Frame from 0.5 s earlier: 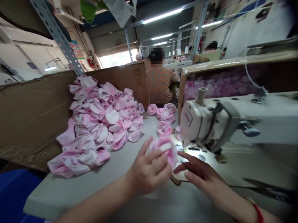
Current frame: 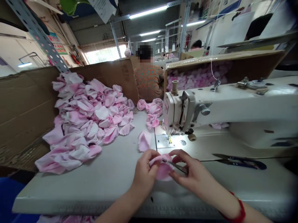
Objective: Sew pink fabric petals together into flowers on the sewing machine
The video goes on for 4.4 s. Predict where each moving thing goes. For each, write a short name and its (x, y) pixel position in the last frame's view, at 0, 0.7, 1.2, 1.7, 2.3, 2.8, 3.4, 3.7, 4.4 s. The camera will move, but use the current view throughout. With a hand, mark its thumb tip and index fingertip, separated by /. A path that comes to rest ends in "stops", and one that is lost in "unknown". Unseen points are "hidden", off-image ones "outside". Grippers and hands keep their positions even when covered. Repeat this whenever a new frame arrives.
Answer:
pink fabric petal bunch: (162, 167) (171, 161) (168, 161) (168, 161) (168, 160) (165, 158) hidden hidden hidden
pale pink fabric petal: (126, 129) (126, 129) (126, 129) (125, 128) (136, 159) (142, 166) (166, 143) (166, 144) (167, 145)
metal tweezers: (180, 168) (169, 189) (174, 185) (174, 185) (176, 182) (170, 180) (175, 170) (178, 167) hidden
left hand: (157, 163)/(161, 159) (168, 151)/(170, 153) (155, 137)/(156, 136) (122, 134)/(128, 126) (136, 161)/(140, 163) (144, 170)/(153, 166) (172, 147)/(173, 147) (171, 148)/(173, 145) (171, 152)/(176, 148)
right hand: (172, 170)/(169, 158) (185, 184)/(170, 170) (184, 177)/(172, 167) (183, 178)/(172, 168) (180, 175)/(172, 166) (177, 174)/(168, 161) (175, 160)/(171, 157) (177, 159)/(173, 157) (187, 149)/(188, 151)

